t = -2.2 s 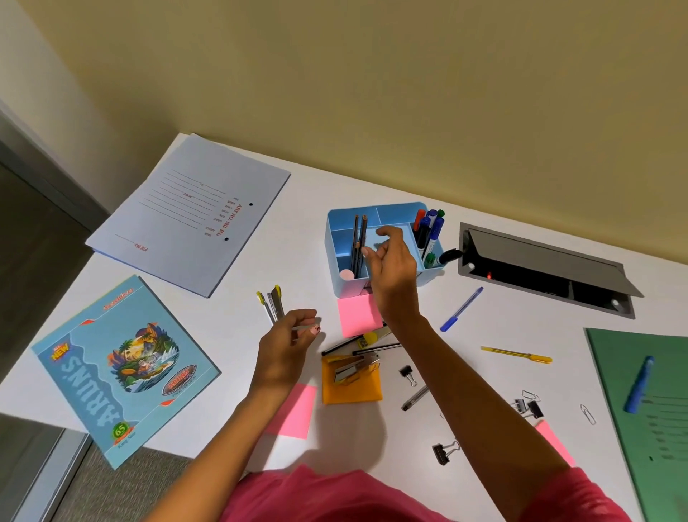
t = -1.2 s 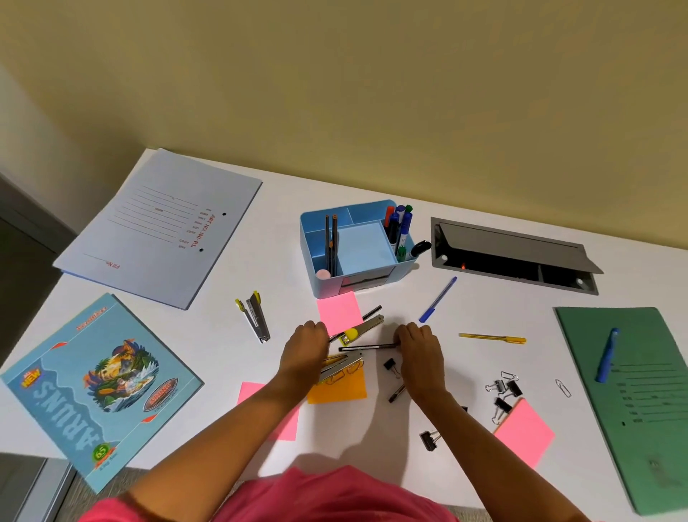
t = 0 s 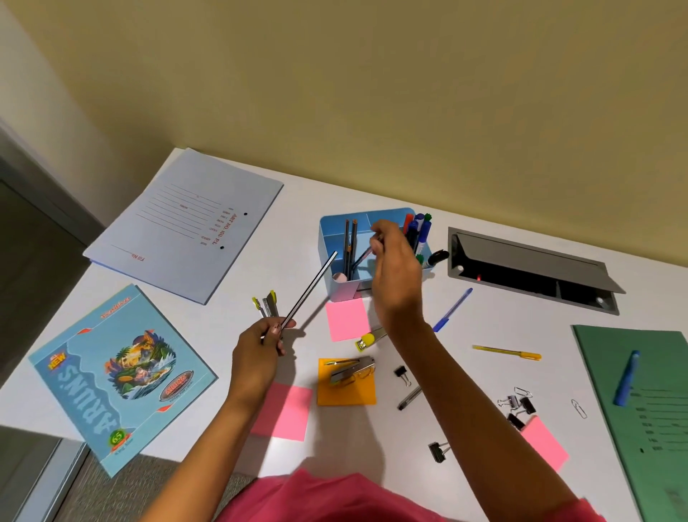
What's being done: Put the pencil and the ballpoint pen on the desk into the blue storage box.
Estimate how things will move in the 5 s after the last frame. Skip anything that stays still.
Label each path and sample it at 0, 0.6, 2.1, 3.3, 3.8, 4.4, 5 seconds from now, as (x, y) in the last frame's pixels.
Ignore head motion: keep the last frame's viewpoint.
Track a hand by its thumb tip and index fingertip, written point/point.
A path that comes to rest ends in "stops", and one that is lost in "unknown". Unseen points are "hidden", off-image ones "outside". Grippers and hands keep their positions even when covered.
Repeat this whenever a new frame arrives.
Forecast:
dark striped pencil: (306, 293) (314, 287) (350, 249) hidden hidden hidden hidden
black-capped ballpoint pen: (412, 397) (412, 397) (412, 397) (493, 371) (492, 332) (492, 298) (519, 326)
yellow ballpoint pen: (507, 352) (507, 352) (507, 352) (507, 352) (503, 350) (575, 341) (665, 389)
slim translucent blue ballpoint pen: (453, 310) (453, 310) (453, 310) (453, 310) (453, 310) (462, 305) (476, 330)
left hand: (275, 327)/(295, 323) (286, 318)/(302, 312) (321, 346)/(334, 348) (448, 375)/(443, 377) (444, 340)/(441, 335) (454, 315)/(441, 312) (466, 344)/(463, 348)
right hand: (381, 247)/(376, 225) (360, 243)/(367, 231) (414, 303)/(416, 301) (535, 383)/(529, 381) (517, 351)/(516, 353) (584, 387)/(572, 360) (620, 386)/(633, 396)

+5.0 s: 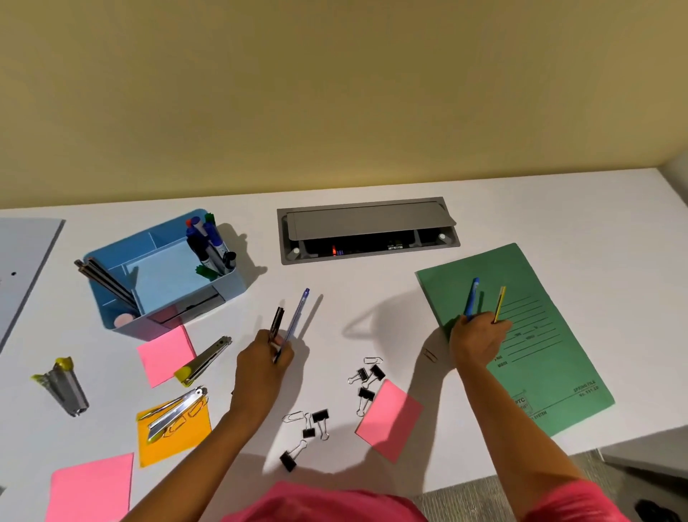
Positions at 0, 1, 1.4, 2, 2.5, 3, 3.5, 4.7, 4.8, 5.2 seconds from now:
black-capped ballpoint pen: (274, 327) (164, 370) (23, 406) outside outside outside outside outside (6, 372) outside
yellow ballpoint pen: (499, 307) (232, 334) (144, 315) (59, 264) (101, 281) (50, 297) hidden hidden hidden hidden
slim translucent blue ballpoint pen: (294, 323) (176, 344) (34, 367) outside outside outside outside (19, 327) (38, 319) outside
thick solid blue pen: (471, 302) (171, 363) (69, 399) outside (5, 393) outside outside outside stops
left hand: (286, 341)/(283, 347) (195, 357)/(209, 359) (64, 379)/(94, 384) outside/(20, 392) (2, 375)/(40, 380) (11, 355)/(13, 373) outside/(17, 348) (8, 357)/(49, 356) (18, 357)/(59, 360) outside/(18, 365)
right hand: (464, 317)/(477, 323) (212, 388)/(208, 387) (155, 335)/(146, 317) (59, 241)/(40, 244) (84, 239)/(77, 239) (10, 381)/(24, 359) outside outside/(10, 294) outside/(25, 312) outside

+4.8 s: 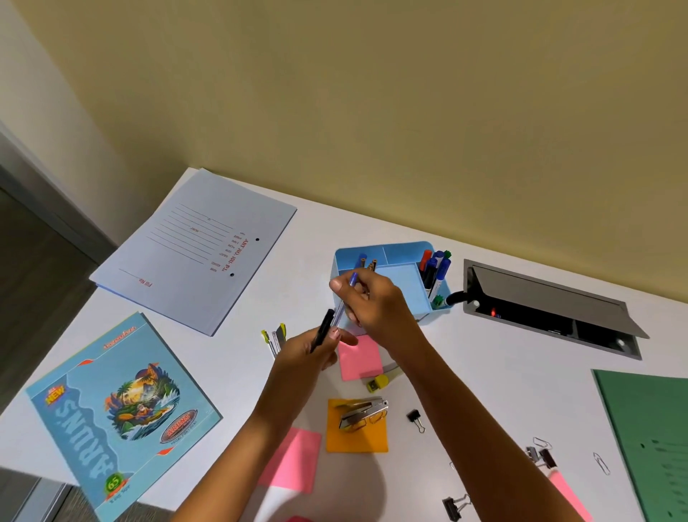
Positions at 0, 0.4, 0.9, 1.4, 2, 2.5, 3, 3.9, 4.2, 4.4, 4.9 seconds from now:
black-capped ballpoint pen: (321, 335) (292, 333) (291, 321) (296, 335) (294, 334) (317, 325) (351, 248) (346, 274) (355, 269) (351, 273) (351, 273)
slim translucent blue ballpoint pen: (344, 299) (376, 211) (350, 275) (350, 269) (347, 276) (344, 282) stops
left hand: (331, 326)/(353, 339) (302, 328)/(319, 330) (299, 315)/(320, 311) (305, 337)/(326, 336) (298, 340)/(318, 337) (314, 336)/(326, 322) (290, 349)/(291, 330) (303, 353)/(313, 345) stops
right hand: (333, 282)/(339, 291) (410, 184)/(395, 198) (356, 219)/(341, 219) (368, 241)/(358, 242) (354, 257)/(339, 255) (325, 325)/(331, 300) (371, 228)/(362, 230) (339, 269)/(343, 266) (367, 263)/(365, 274) (359, 263)/(360, 268) (362, 242)/(372, 246)

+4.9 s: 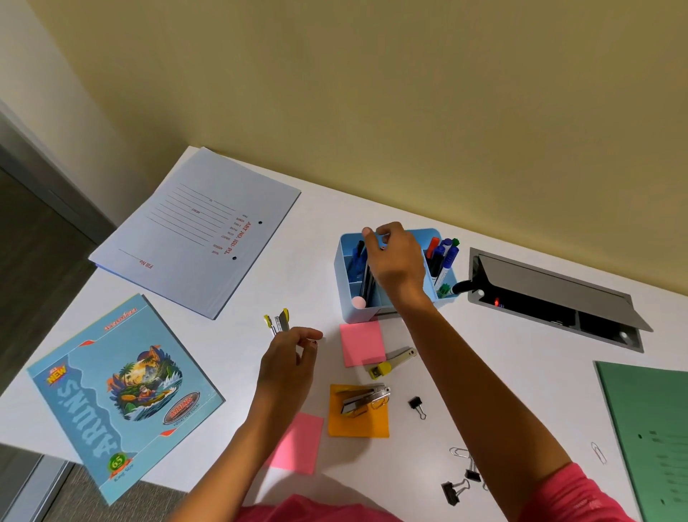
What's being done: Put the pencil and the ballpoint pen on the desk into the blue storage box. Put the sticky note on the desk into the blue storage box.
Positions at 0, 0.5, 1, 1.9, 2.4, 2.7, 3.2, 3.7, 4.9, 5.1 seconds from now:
yellow ballpoint pen: hidden (395, 278) (395, 278) (395, 278) (397, 286) (379, 287) (370, 290) stops
thick solid blue pen: (362, 260) (362, 260) (362, 260) (362, 260) (375, 290) (373, 293) (368, 297) (363, 301) stops
small yellow and metal stapler: (390, 363) (390, 363) (390, 363) (390, 363) (390, 363) (390, 363) (390, 363) (413, 397) (358, 253) (354, 261)
left hand: (307, 338)/(321, 333) (341, 291)/(328, 287) (350, 287)/(336, 272) (375, 300)/(361, 282) (380, 289)/(370, 281) (375, 288)/(360, 271) (371, 287)/(361, 281) (331, 301)/(331, 298) (317, 284)/(324, 277) (314, 296)/(321, 291)
right hand: (369, 227)/(379, 232) (415, 308)/(430, 320) (397, 296)/(417, 298) (418, 281)/(419, 279) (423, 307)/(426, 306) (426, 331)/(427, 326) (437, 359)/(436, 354) (404, 410)/(398, 390) (357, 258)/(353, 249) (356, 264)/(352, 257)

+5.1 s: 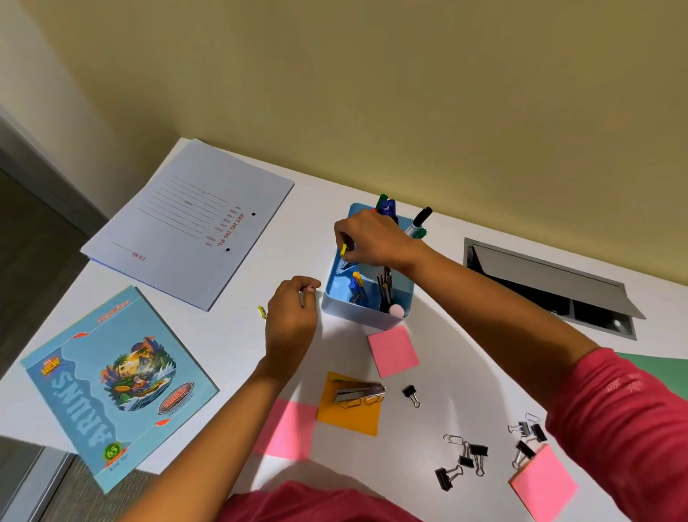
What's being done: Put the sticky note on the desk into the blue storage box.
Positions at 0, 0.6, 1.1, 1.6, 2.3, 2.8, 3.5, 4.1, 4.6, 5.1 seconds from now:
small yellow and metal stapler: (346, 250) (346, 260) (346, 263) stops
small yellow and metal stapler: (263, 313) (268, 314) (272, 315) (288, 291) (347, 240) (343, 253) (339, 261) (348, 259) stops
small yellow and metal stapler: (359, 392) (359, 392) (359, 392) (359, 392) (359, 392) (359, 392) (359, 392) (342, 395) (340, 362) (343, 227)
left hand: (307, 285)/(314, 281) (280, 307)/(293, 303) (284, 322)/(257, 325) (283, 304)/(284, 290) (309, 289)/(312, 280) (304, 292)/(310, 284) (302, 297)/(309, 290) (296, 319)/(302, 317) (300, 326)/(308, 324) (307, 315)/(315, 313)
right hand: (349, 254)/(345, 247) (357, 249)/(349, 251) (334, 251)/(326, 250) (292, 297)/(302, 261) (346, 248)/(342, 244) (354, 255)/(346, 261) (346, 254)/(341, 257) (348, 408)/(336, 379) (338, 377)/(335, 348) (346, 232)/(350, 219)

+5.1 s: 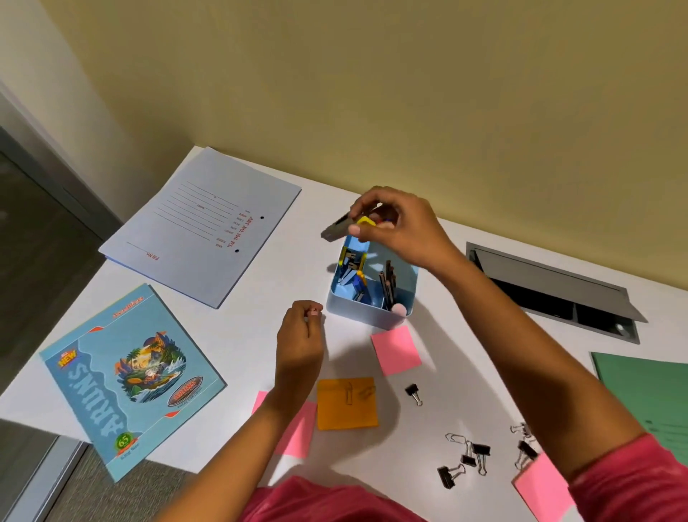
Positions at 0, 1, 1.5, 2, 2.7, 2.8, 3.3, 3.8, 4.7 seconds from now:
small yellow and metal stapler: (347, 225) (342, 264) (340, 268) (347, 272) stops
pink sticky note pad: (396, 350) (396, 350) (396, 350) (396, 350) (396, 350) (400, 351) (410, 354) (392, 341) (368, 228)
left hand: (312, 311)/(319, 309) (308, 308)/(319, 309) (313, 306)/(325, 306) (314, 308)/(326, 308) (329, 346)/(343, 350) (332, 349)/(344, 353) (332, 357)/(342, 360) (365, 337)/(365, 338) (333, 307)/(343, 288)
right hand: (349, 230)/(354, 217) (350, 275)/(335, 267) (348, 271)/(341, 265) (346, 255)/(345, 253) (417, 360)/(429, 352) (406, 361)/(425, 354) (413, 361)/(421, 365) (394, 345)/(412, 344) (383, 208)/(373, 215)

